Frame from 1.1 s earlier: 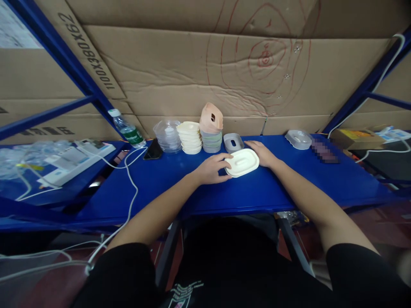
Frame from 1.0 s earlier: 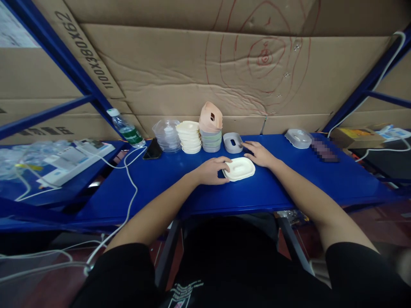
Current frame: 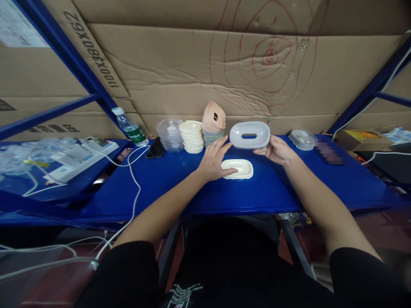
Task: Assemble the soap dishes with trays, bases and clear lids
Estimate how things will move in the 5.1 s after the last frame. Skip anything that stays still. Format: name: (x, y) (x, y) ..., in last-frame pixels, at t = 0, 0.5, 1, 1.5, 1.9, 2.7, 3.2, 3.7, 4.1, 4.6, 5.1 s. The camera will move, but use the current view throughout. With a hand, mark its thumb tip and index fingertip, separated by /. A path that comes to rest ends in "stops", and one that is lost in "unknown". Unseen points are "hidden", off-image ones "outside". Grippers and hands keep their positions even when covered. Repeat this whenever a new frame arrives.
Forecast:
grey slotted soap tray: (250, 135) (233, 153) (236, 163) (236, 165) stops
clear plastic lid: (170, 129) (170, 129) (170, 129) (170, 129) (170, 129) (170, 130) (170, 129) (169, 125) (159, 114) (234, 145) (234, 156)
left hand: (237, 171)/(232, 143) (229, 168)/(225, 143) (229, 179)/(229, 154) (227, 178)/(230, 156) (227, 179)/(229, 153) (181, 134)/(176, 128) (176, 135)/(172, 134) (175, 134)/(171, 134) (161, 125)/(160, 126) (216, 145)/(216, 153) (229, 163)/(224, 144)
right hand: (269, 137)/(258, 141) (253, 150)/(249, 133) (245, 176)/(236, 149) (246, 178)/(237, 153) (246, 180)/(237, 158) (244, 173)/(237, 153) (243, 172)/(237, 154) (243, 172)/(237, 154) (243, 171)/(237, 153) (240, 164)/(247, 125) (241, 171)/(237, 140)

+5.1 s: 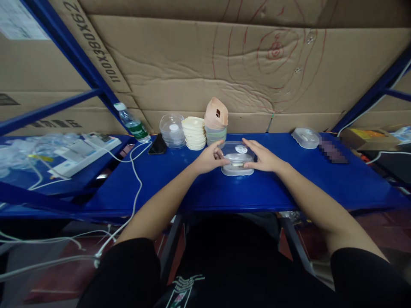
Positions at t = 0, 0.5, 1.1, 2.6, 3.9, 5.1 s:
grey slotted soap tray: (238, 166) (237, 165) (238, 164) (259, 148) (286, 137) (284, 136)
clear plastic lid: (236, 153) (238, 159) (238, 159) (259, 143) (286, 135) (284, 134)
left hand: (231, 160)/(226, 141) (229, 174)/(227, 152) (231, 172)/(226, 150) (228, 169)/(227, 154) (228, 169)/(227, 155) (224, 162)/(226, 150)
right hand: (243, 168)/(239, 137) (244, 176)/(236, 148) (245, 177)/(236, 149) (262, 150)/(259, 140) (271, 143)/(282, 137) (270, 143)/(282, 130)

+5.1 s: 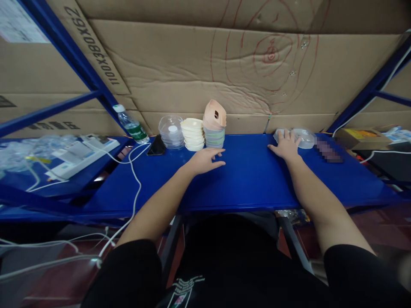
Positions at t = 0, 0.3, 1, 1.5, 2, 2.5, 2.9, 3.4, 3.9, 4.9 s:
cream soap dish base: (193, 125) (193, 125) (193, 125) (193, 124) (170, 107) (230, 153) (232, 159) (236, 167) stops
pink slotted soap tray: (215, 115) (215, 115) (215, 115) (215, 115) (215, 115) (215, 115) (215, 115) (215, 115) (215, 115) (220, 99)
left hand: (223, 163)/(224, 151) (188, 133)/(185, 130) (178, 135)/(169, 132) (189, 133)/(188, 126) (181, 127)/(175, 123) (224, 157)/(212, 158) (226, 160)/(225, 146) (226, 163)/(227, 156) (215, 130)/(210, 115) (220, 116)/(213, 117)
right hand: (268, 144)/(279, 131) (265, 144)/(273, 132) (263, 145)/(270, 134) (263, 146)/(269, 135) (260, 141)/(266, 127) (241, 157)/(241, 152) (242, 157)/(250, 162) (247, 163)/(251, 163) (247, 161)/(251, 163) (244, 160)/(249, 160)

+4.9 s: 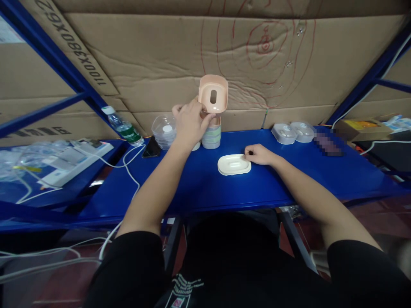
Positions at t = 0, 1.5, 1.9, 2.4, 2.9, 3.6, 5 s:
cream soap dish base: (234, 164) (236, 172) stops
pink slotted soap tray: (213, 95) (233, 157) (234, 160) (235, 160) stops
left hand: (215, 114)/(207, 115) (228, 171)/(229, 149) (228, 175)/(230, 152) stops
right hand: (242, 157)/(247, 157) (241, 168)/(236, 149) (244, 171)/(237, 153) (246, 172)/(239, 152) (247, 173)/(240, 153) (246, 173)/(239, 153) (241, 151)/(241, 155)

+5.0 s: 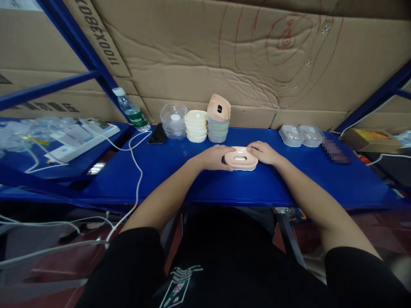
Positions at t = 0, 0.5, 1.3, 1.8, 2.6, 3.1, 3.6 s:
left hand: (232, 171)/(237, 151) (233, 170)/(236, 150) (232, 169)/(234, 152) (217, 136)/(215, 132) (179, 127)/(175, 125) (178, 125)/(171, 123) (176, 122)/(171, 122)

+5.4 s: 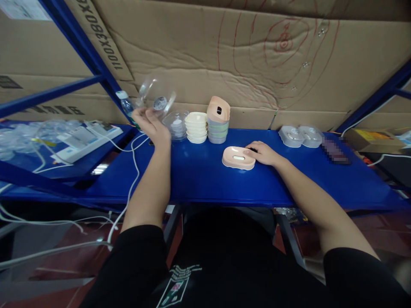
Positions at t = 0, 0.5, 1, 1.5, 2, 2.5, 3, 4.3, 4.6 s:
clear plastic lid: hidden (231, 136) (238, 145) (240, 148) (240, 152) stops
right hand: (244, 151)/(242, 152) (246, 150)/(243, 141) (243, 158)/(248, 127) (246, 162)/(245, 136) (248, 167)/(245, 144) (248, 163)/(245, 146) (247, 163)/(243, 145) (247, 166)/(242, 145) (245, 169)/(241, 145)

